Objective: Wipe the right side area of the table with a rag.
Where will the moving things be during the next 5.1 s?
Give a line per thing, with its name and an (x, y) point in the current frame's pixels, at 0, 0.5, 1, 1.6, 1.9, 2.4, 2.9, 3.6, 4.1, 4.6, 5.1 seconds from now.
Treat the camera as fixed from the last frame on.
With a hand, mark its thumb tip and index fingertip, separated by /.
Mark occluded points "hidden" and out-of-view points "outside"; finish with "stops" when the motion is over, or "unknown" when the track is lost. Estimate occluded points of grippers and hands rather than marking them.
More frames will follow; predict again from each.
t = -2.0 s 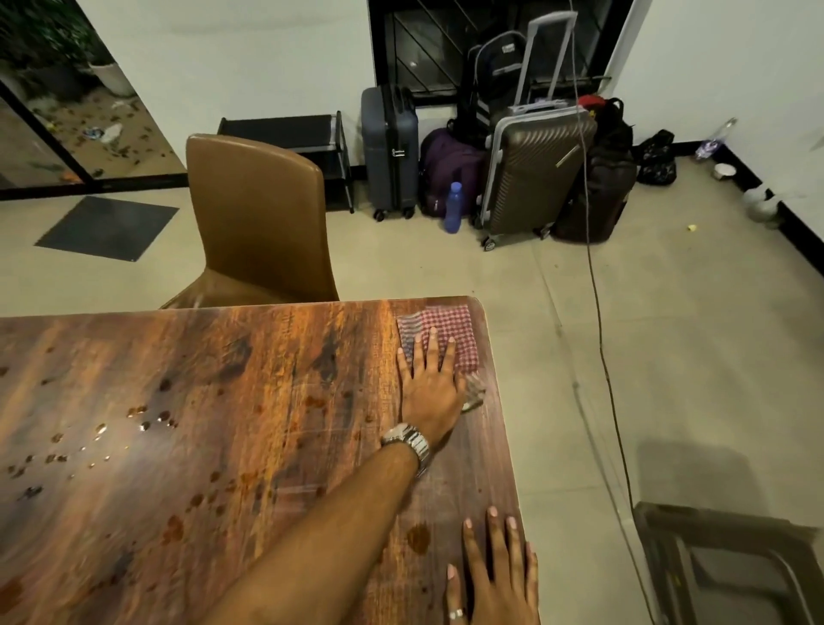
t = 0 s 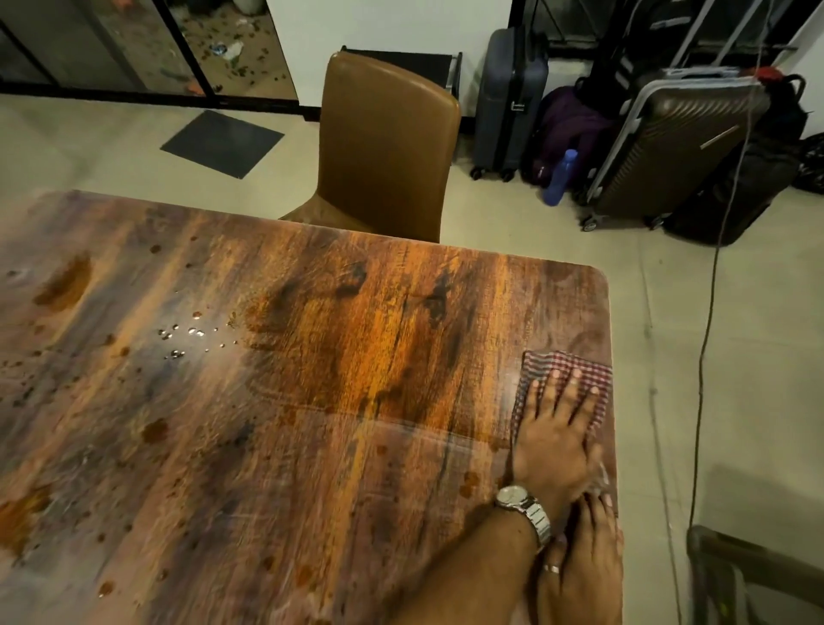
red and white checkered rag: (561, 406) (131, 402) (261, 326) (462, 319) (565, 324) (581, 331) (488, 270) (592, 289) (555, 284) (260, 256) (380, 255)
left hand: (592, 436)/(589, 386) (163, 400)/(151, 373) (289, 321)/(278, 293) (496, 328)/(487, 294) (601, 342)/(596, 305) (613, 351)/(613, 314) (517, 261)/(503, 253) (625, 302)/(616, 272) (579, 297)/(575, 267) (283, 254)/(275, 234) (406, 255)/(398, 230)

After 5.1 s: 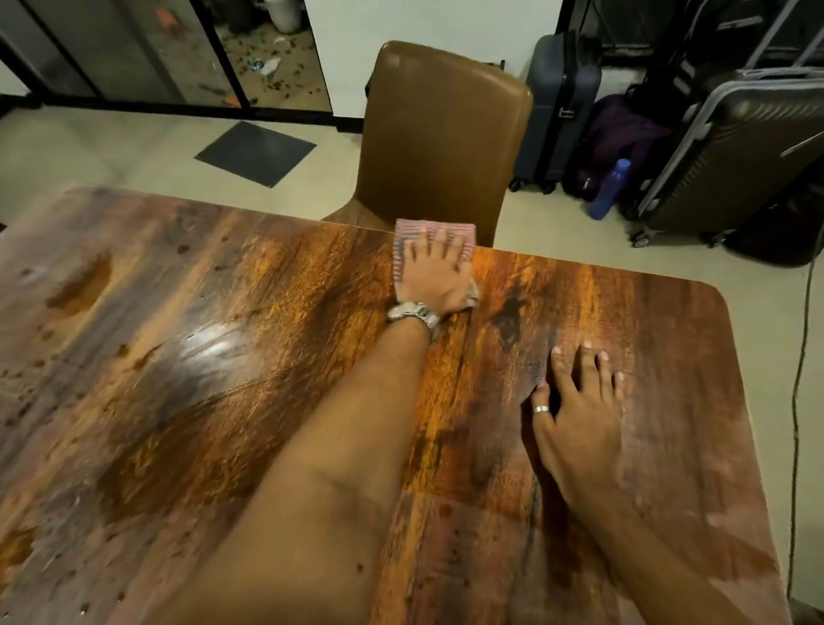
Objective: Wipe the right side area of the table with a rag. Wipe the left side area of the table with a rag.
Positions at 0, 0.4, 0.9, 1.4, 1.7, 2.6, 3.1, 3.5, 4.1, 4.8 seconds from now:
red and white checkered rag: (435, 262) (423, 256) (307, 312) (240, 473) (448, 481) outside (300, 500) (343, 556) (728, 460) outside
left hand: (468, 262)/(457, 233) (448, 253)/(441, 228) (336, 318)/(330, 285) (280, 496)/(277, 433) (496, 517)/(477, 438) outside (334, 523)/(331, 453) (392, 586)/(376, 500) (801, 506)/(770, 440) outside
right hand: (546, 384)/(561, 353) (552, 383)/(561, 349) (540, 417)/(554, 380) outside/(598, 565) outside/(767, 623) outside/(804, 612) outside/(712, 594) outside/(750, 594) outside outside

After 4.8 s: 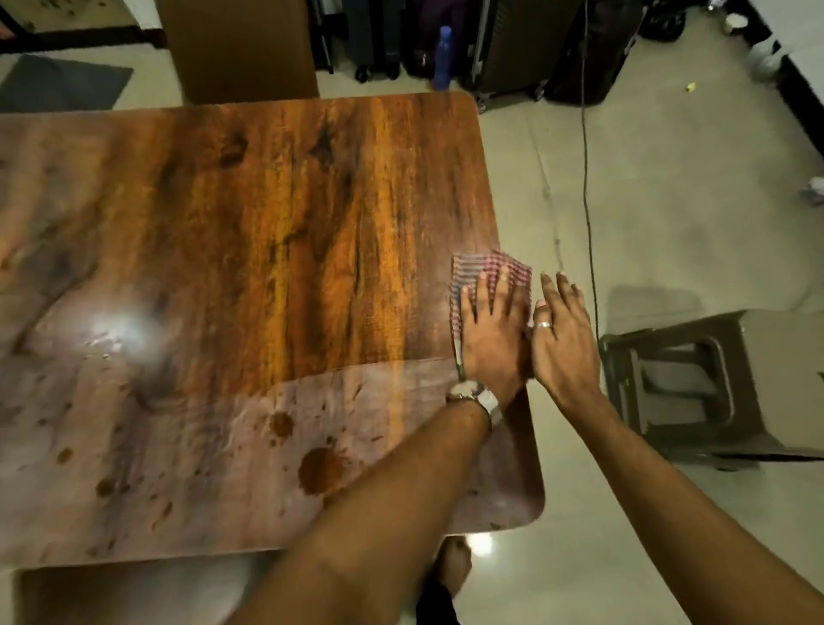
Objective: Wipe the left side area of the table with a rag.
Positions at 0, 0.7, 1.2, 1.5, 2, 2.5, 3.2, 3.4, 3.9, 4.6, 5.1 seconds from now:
red and white checkered rag: (491, 307) (110, 406) (283, 412) (476, 400) (428, 368) (365, 356) (419, 470) (250, 481) (152, 496) (170, 471) (87, 455)
left hand: (537, 344)/(518, 286) (143, 414)/(130, 371) (320, 423)/(300, 372) (517, 428)/(496, 369) (452, 383)/(432, 336) (397, 363)/(368, 320) (452, 504)/(441, 442) (281, 511)/(271, 450) (191, 510)/(161, 455) (200, 499)/(187, 444) (116, 456)/(99, 411)
right hand: (542, 302)/(549, 276) (388, 369)/(392, 333) (453, 378)/(458, 338) (548, 394)/(552, 351) (560, 390)/(560, 348) (553, 395)/(553, 352) (479, 432)/(476, 390) (395, 438)/(396, 398) (352, 419)/(364, 375) (281, 422)/(291, 382) (284, 413)/(291, 377)

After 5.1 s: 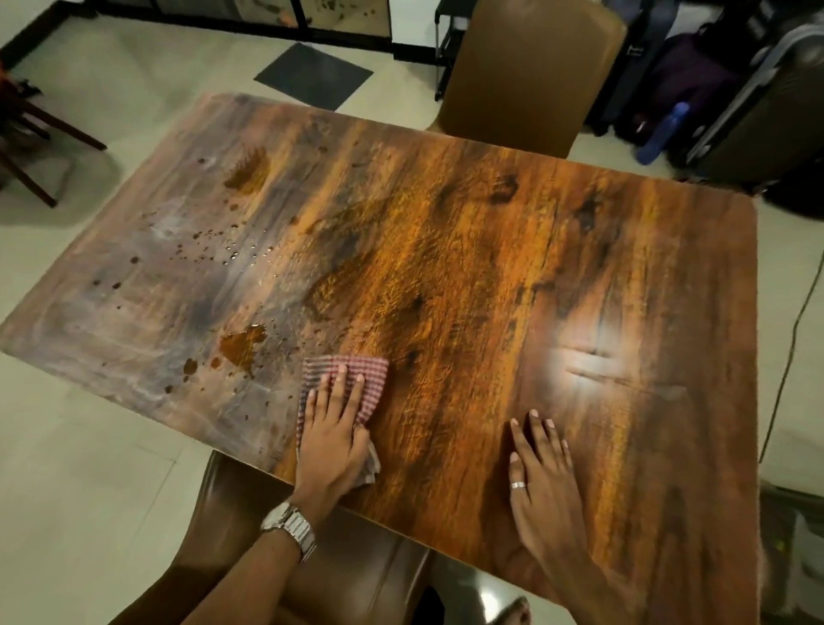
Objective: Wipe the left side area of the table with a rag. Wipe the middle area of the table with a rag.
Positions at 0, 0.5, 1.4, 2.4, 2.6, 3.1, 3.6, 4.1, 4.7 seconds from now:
red and white checkered rag: (341, 410) (395, 276) (730, 456) outside outside outside outside outside (140, 384)
left hand: (362, 421)/(354, 377) (421, 278)/(409, 248) (765, 500)/(772, 445) outside/(427, 610) outside outside outside outside (145, 396)/(144, 350)
right hand: (517, 453)/(518, 417) (578, 405)/(581, 375) (810, 539)/outside outside/(578, 605) outside outside outside outside (154, 489)/(222, 451)

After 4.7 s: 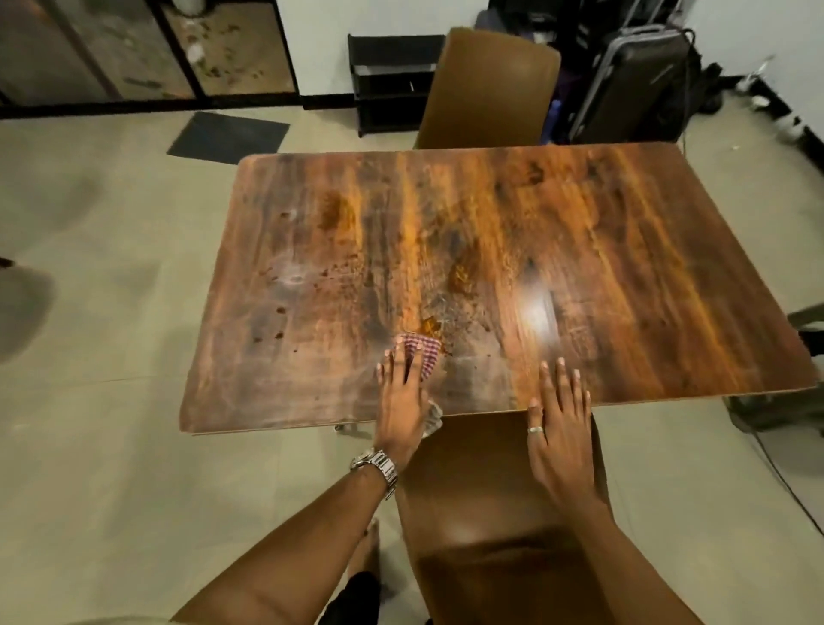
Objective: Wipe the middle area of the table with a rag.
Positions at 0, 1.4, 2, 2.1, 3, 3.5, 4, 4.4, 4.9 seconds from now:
red and white checkered rag: (417, 372) (242, 381) (520, 348) (520, 345) (255, 382) (438, 369) (209, 385) (210, 371) (316, 337)
left hand: (422, 381)/(412, 345) (270, 386)/(255, 364) (542, 360)/(535, 326) (536, 354)/(532, 327) (282, 383)/(265, 356) (455, 386)/(453, 354) (226, 384)/(217, 358) (227, 368)/(215, 342) (340, 334)/(330, 308)
right hand: (538, 396)/(549, 363) (504, 368)/(510, 344) (550, 372)/(558, 351) (545, 373)/(554, 351) (425, 370)/(431, 346) (478, 367)/(485, 344) (396, 365)/(402, 341) stops

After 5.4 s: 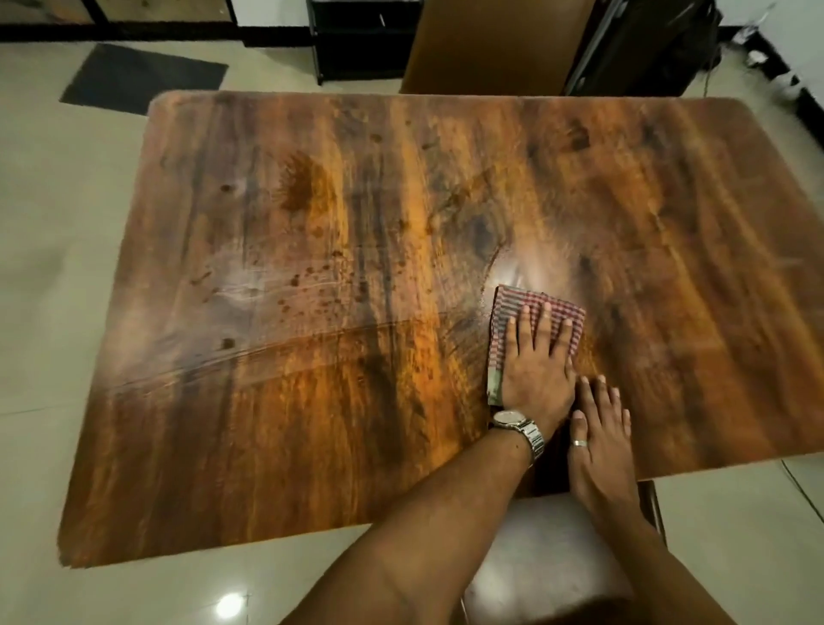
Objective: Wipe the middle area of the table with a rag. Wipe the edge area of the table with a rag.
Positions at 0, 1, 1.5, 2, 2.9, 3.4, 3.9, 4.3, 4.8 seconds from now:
red and white checkered rag: (534, 343) (232, 288) (417, 311) (113, 337) (176, 275) (194, 375) (146, 308) (162, 232) (487, 218)
left hand: (566, 364)/(558, 325) (271, 276)/(244, 251) (445, 318)/(439, 279) (126, 326)/(107, 298) (205, 265)/(189, 236) (221, 376)/(213, 324) (132, 281)/(125, 249) (198, 211)/(173, 191) (524, 215)/(513, 189)
right hand: (581, 412)/(587, 380) (514, 310)/(518, 287) (523, 307)/(518, 290) (442, 293)/(450, 278) (422, 283)/(425, 261) (422, 284)/(428, 263) (421, 284)/(427, 263) (420, 283)/(424, 261) (536, 275)/(547, 254)

